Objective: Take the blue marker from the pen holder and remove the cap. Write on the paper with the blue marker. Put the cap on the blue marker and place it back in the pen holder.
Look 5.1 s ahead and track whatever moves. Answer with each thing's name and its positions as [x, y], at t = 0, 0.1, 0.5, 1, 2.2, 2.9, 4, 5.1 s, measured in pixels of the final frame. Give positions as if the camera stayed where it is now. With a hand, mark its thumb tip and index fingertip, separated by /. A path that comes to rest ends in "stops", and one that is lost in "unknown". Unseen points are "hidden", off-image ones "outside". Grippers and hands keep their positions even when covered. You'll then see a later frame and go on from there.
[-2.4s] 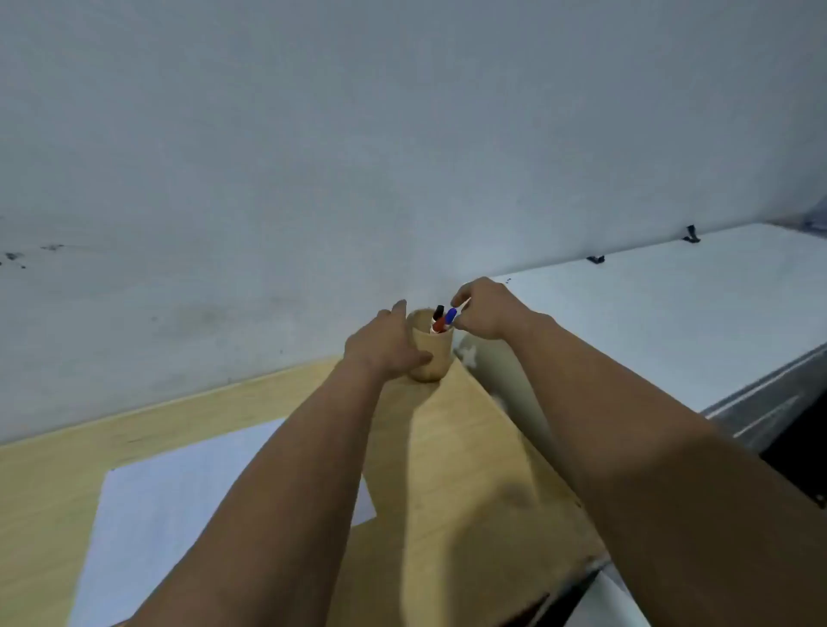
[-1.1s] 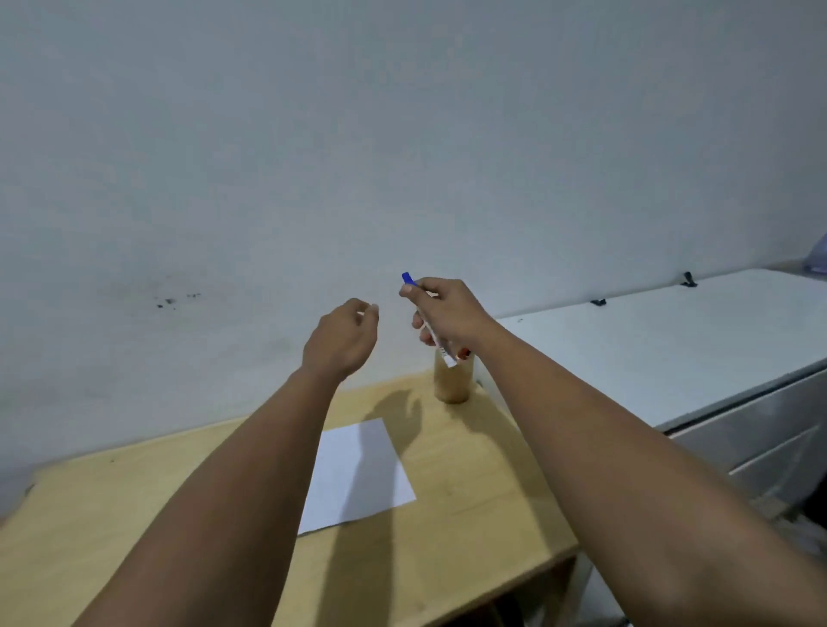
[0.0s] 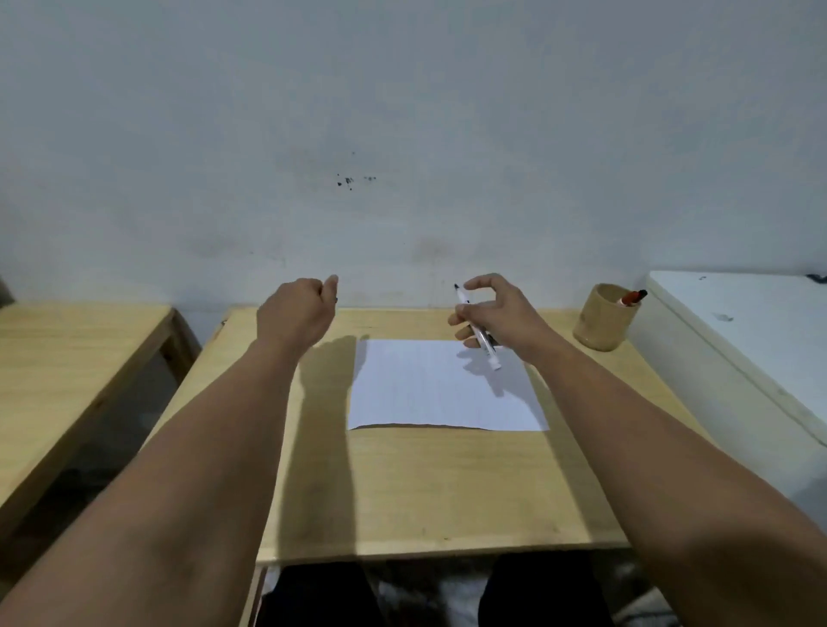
blue marker with white barrel: [478, 330] [478, 320] [481, 285] [454, 348] [405, 336] [396, 336] [422, 295] [415, 336]
blue marker cap: hidden hidden hidden [335, 356] [335, 356] [335, 356] [335, 356] [378, 317]
left hand: [327, 275]/[321, 314] [339, 305]/[322, 323] [348, 350]/[323, 353] [389, 393]/[384, 366] [392, 411]/[380, 370] [386, 414]/[358, 369] [387, 419]/[358, 377] [374, 306]/[377, 311]
right hand: [460, 312]/[464, 300] [466, 297]/[472, 291] [472, 297]/[461, 283] [434, 342]/[437, 337] [382, 329]/[380, 339] [375, 337]/[379, 350] [427, 283]/[408, 288] [421, 342]/[417, 333]

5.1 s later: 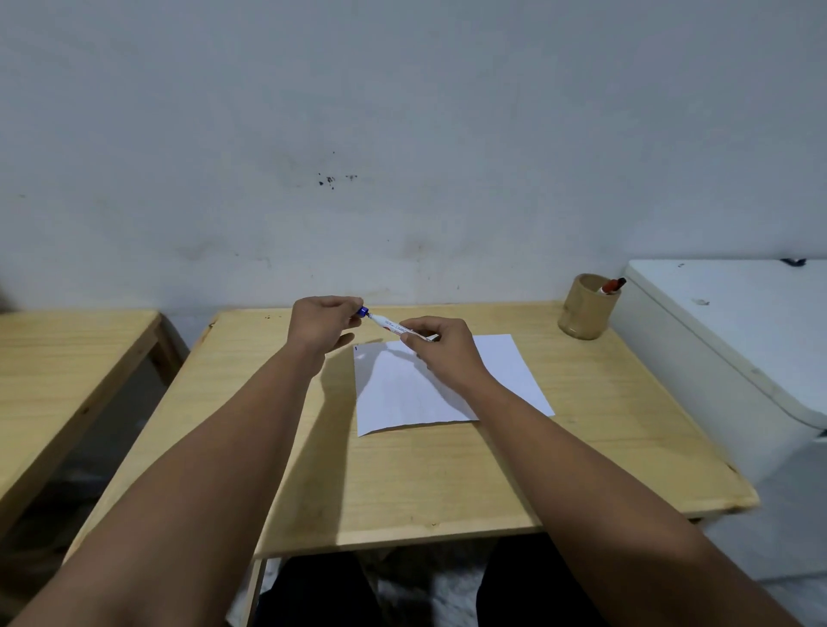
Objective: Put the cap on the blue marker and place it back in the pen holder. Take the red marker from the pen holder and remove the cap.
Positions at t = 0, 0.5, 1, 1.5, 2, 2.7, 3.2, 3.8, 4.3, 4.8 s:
blue marker with white barrel: [401, 330] [435, 318] [592, 224] [607, 274] [606, 284] [597, 288] stops
blue marker cap: [363, 312] [405, 301] [600, 186] [615, 256] [619, 272] [602, 282] stops
red marker with white barrel: [601, 291] [601, 291] hidden hidden hidden [610, 262] [572, 257] [395, 307] [426, 307] [456, 279]
red marker cap: [610, 286] [610, 286] [610, 286] [610, 286] [610, 286] [629, 232] [549, 219] hidden hidden hidden
left hand: [358, 301]/[362, 306] [403, 295]/[406, 300] [543, 261]/[533, 248] [601, 315]/[571, 273] [605, 312]/[580, 280] [596, 310]/[573, 274] [519, 221]/[509, 247] [324, 253]/[310, 299] [339, 350]/[318, 355] [362, 359]/[353, 348]
right hand: [407, 335]/[403, 327] [434, 322]/[428, 317] [587, 225]/[593, 221] [605, 274]/[604, 272] [604, 287]/[611, 283] [621, 243]/[622, 237] [551, 231]/[539, 222] [384, 311]/[387, 320] [422, 286]/[409, 285] [431, 288]/[429, 274]

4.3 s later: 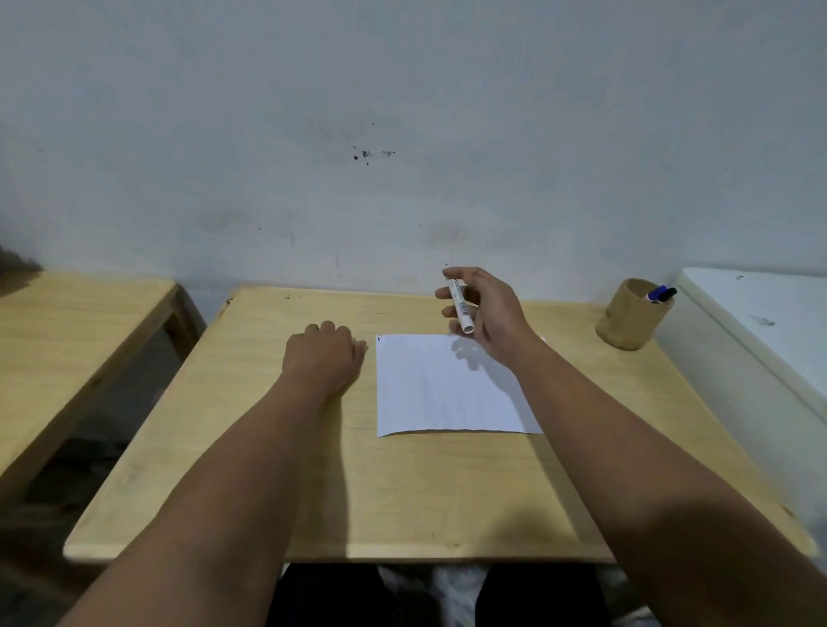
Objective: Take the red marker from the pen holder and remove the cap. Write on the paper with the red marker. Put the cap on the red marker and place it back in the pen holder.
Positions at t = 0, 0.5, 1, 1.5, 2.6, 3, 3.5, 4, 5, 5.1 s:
red marker with white barrel: [460, 304] [498, 276] [424, 311] [420, 329] [421, 326] [449, 298] [431, 335] [452, 310] [662, 235] [682, 239]
red marker cap: hidden hidden [345, 351] [345, 351] [345, 351] [354, 342] [367, 332] [405, 290] [683, 194] [705, 204]
left hand: [361, 341]/[338, 343] [388, 355]/[377, 341] [404, 409]/[392, 368] [401, 408]/[375, 365] [402, 409]/[375, 366] [386, 376]/[366, 348] [360, 328]/[366, 331] [400, 281]/[404, 286] [591, 271]/[582, 256] [617, 294]/[597, 266]
right hand: [457, 280]/[443, 278] [467, 284]/[467, 268] [400, 299]/[394, 313] [397, 325]/[403, 342] [393, 314]/[396, 331] [447, 282]/[430, 287] [445, 345]/[442, 331] [462, 325]/[456, 308] [654, 233]/[652, 230] [682, 229]/[676, 231]

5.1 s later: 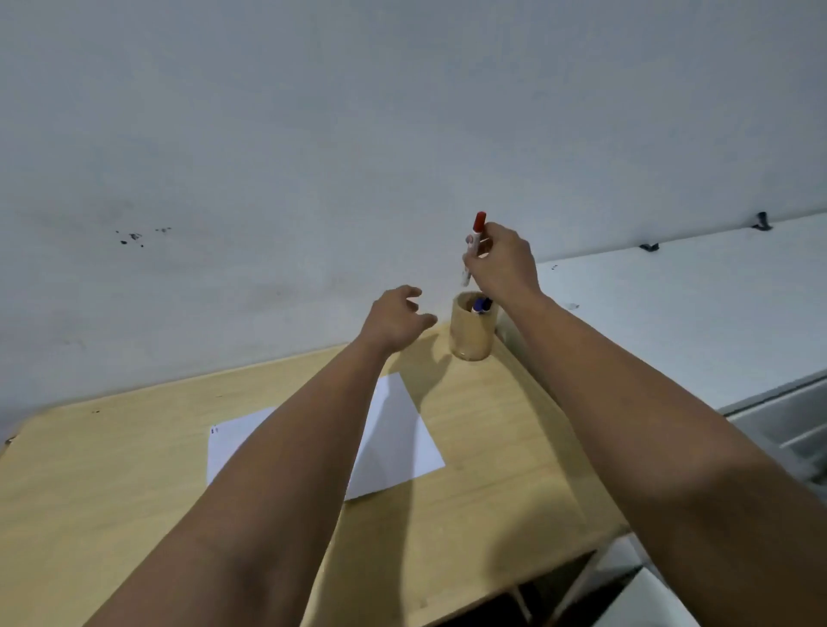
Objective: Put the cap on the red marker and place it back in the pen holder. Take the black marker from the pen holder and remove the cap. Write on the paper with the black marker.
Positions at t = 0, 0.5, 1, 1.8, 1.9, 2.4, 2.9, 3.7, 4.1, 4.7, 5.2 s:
red marker with white barrel: [472, 256] [473, 285] [474, 311] stops
red marker cap: [479, 221] [479, 265] [479, 304] stops
black marker with white barrel: hidden hidden [487, 309] [403, 340] [357, 354] [245, 389] [321, 358] [258, 386] [259, 401] stops
black marker cap: [486, 304] [490, 302] [493, 300] [357, 306] [312, 331] [209, 376] [192, 408] [165, 454] stops
left hand: [437, 318]/[419, 293] [486, 337]/[458, 303] [484, 337]/[460, 307] [333, 288]/[339, 329] [296, 304]/[301, 362] [187, 356]/[210, 386] [179, 444]/[156, 463] [238, 505]/[228, 472] [235, 506]/[214, 472] stops
right hand: [473, 245]/[471, 248] [467, 293]/[476, 290] [482, 307]/[480, 307] [375, 325]/[364, 321] [326, 344]/[321, 342] [239, 396]/[241, 397] [319, 352]/[297, 338] [218, 386]/[224, 398] [229, 407]/[238, 422] [226, 414]/[236, 431] [225, 405]/[232, 419]

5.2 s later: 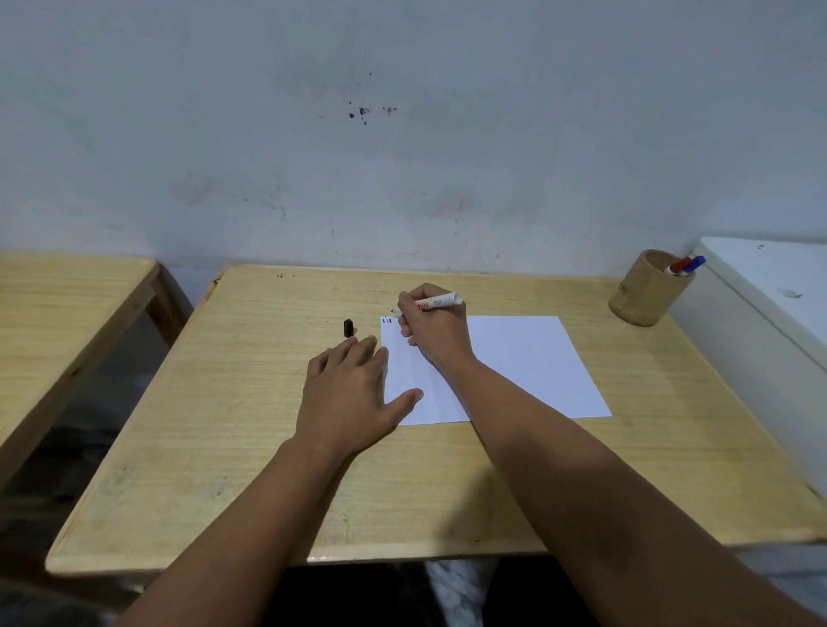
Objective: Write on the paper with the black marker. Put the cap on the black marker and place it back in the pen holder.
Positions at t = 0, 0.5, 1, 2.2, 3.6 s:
black marker with white barrel: [433, 303] [480, 273] [478, 304] [491, 296] hidden
black marker cap: [348, 328] [359, 318] [371, 307] [453, 278] [679, 250]
left hand: [414, 390]/[383, 358] [391, 348]/[372, 325] [364, 305]/[368, 300] [445, 270]/[451, 277] [672, 300]/[647, 266]
right hand: [403, 298]/[405, 314] [477, 260]/[465, 264] [495, 314]/[489, 304] [492, 302]/[488, 292] [662, 256]/[660, 249]

